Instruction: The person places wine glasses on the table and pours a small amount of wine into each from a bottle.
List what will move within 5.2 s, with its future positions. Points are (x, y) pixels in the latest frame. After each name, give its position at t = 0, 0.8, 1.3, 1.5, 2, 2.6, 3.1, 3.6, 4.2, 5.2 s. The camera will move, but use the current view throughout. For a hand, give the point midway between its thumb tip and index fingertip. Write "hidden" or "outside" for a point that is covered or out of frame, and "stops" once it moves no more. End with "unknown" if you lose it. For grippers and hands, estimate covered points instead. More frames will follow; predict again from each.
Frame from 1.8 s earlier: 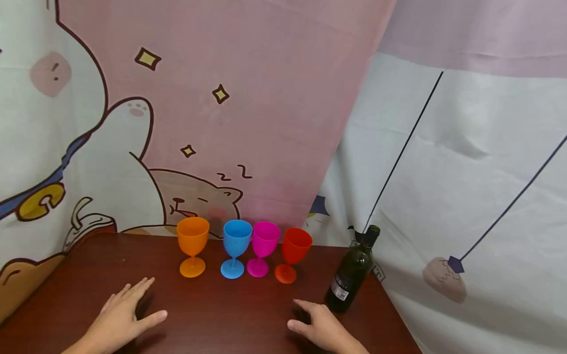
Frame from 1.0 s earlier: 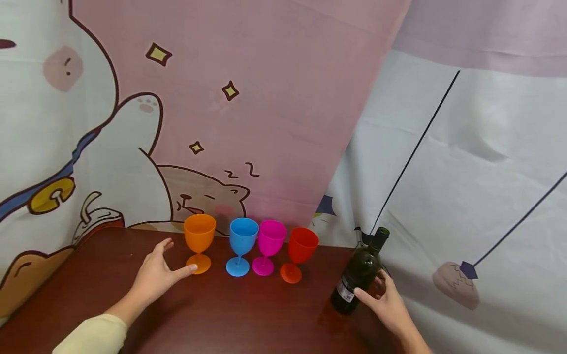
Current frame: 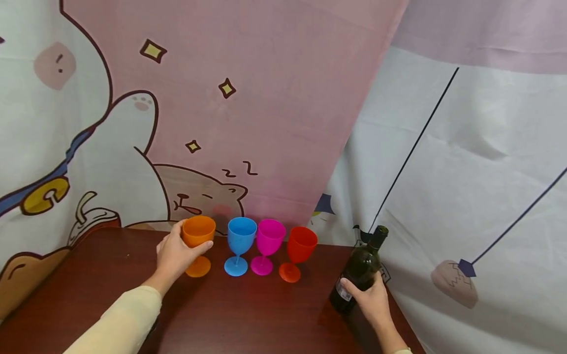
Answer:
orange plastic wine glass: (198, 240) (228, 287) (236, 292) stops
dark green wine bottle: (359, 271) (341, 272) (308, 279) (309, 277) (313, 272) (312, 269) (312, 271) (293, 280) (328, 270) (352, 273)
left hand: (203, 232) (239, 277) (246, 281) stops
right hand: (359, 272) (344, 275) (323, 281) (322, 277) (321, 271) (321, 267) (321, 270) (306, 281) (326, 273) (351, 273)

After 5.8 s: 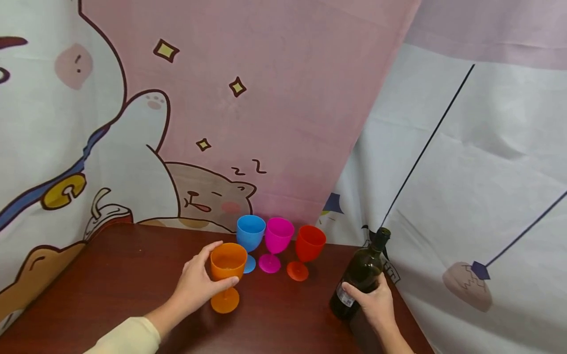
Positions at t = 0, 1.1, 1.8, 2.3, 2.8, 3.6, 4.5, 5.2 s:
orange plastic wine glass: (228, 271) (214, 237) stops
blue plastic wine glass: (249, 239) (249, 239) (249, 239) (252, 236) (252, 258) (255, 295) stops
dark green wine bottle: (361, 274) (361, 275) (361, 275) (361, 274) (360, 274) (326, 271) (331, 267) (339, 257)
left hand: (235, 260) (219, 225) (254, 229) (256, 223) (258, 242) (265, 278) stops
right hand: (360, 273) (360, 275) (361, 275) (360, 275) (359, 274) (339, 273) (340, 264) (347, 257)

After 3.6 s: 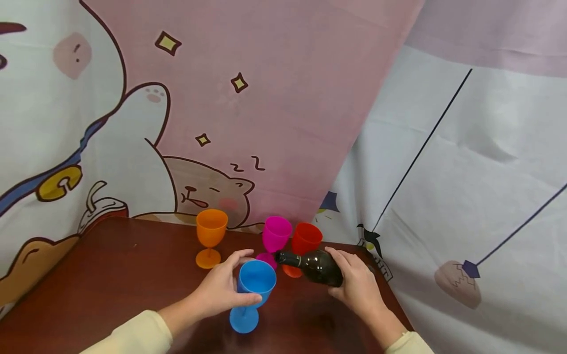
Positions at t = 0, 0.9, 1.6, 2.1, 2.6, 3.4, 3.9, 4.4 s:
blue plastic wine glass: (253, 290) (255, 291) (255, 291) (255, 290) (255, 290) (251, 246) (249, 236) (244, 234)
dark green wine bottle: (322, 267) (328, 264) (336, 254) (310, 271) (328, 269) (367, 278) stops
left hand: (263, 274) (264, 276) (264, 275) (263, 275) (263, 276) (255, 236) (250, 228) (275, 232)
right hand: (335, 269) (337, 261) (344, 254) (322, 273) (329, 272) (364, 276) stops

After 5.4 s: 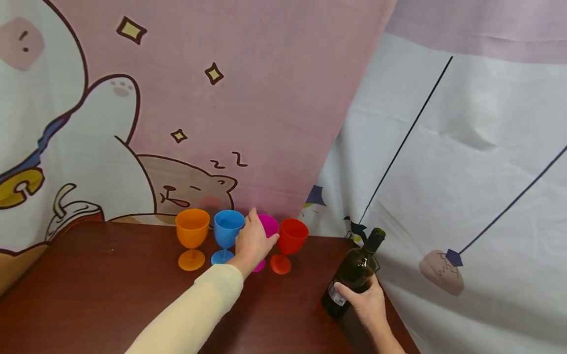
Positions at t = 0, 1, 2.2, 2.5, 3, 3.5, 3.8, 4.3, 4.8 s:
magenta plastic wine glass: (268, 233) (233, 282) (238, 282) stops
dark green wine bottle: (353, 273) (298, 275) (316, 259) (317, 258) (318, 257) (319, 258) (316, 259) (298, 269) (310, 265)
left hand: (271, 224) (242, 266) (247, 266) (247, 267) (248, 268) stops
right hand: (350, 274) (310, 280) (325, 255) (326, 254) (329, 251) (329, 250) (326, 251) (308, 270) (310, 271)

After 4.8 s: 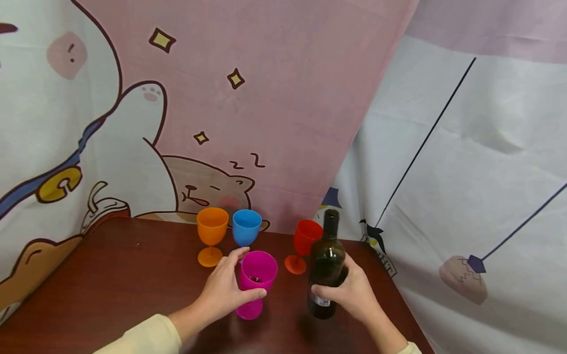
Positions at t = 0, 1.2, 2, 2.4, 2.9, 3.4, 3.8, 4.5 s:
magenta plastic wine glass: (256, 281) (277, 251) (273, 237) stops
red plastic wine glass: (305, 244) (305, 244) (305, 244) (305, 244) (311, 238) (311, 238) (294, 273) (246, 287)
dark green wine bottle: (326, 265) (374, 281) (373, 281) (373, 282) (372, 282) (372, 282) (372, 283) (313, 270)
left hand: (263, 270) (280, 247) (296, 257) (312, 246) (315, 233) (318, 232) (303, 263) (257, 277)
right hand: (326, 271) (371, 281) (370, 283) (371, 284) (370, 283) (370, 284) (370, 284) (329, 273)

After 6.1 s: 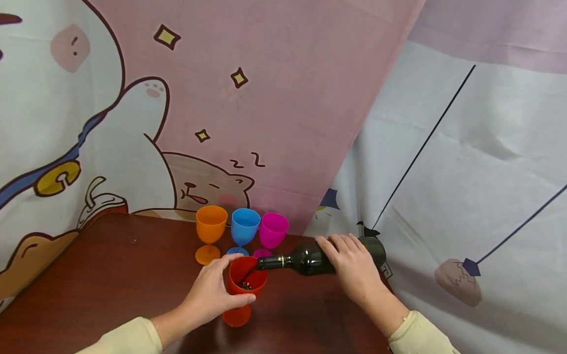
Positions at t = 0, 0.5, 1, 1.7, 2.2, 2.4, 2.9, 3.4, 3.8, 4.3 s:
dark green wine bottle: (322, 257) (295, 265) (338, 264) (376, 279) stops
right hand: (333, 249) (311, 270) (336, 269) (375, 276) (374, 278) stops

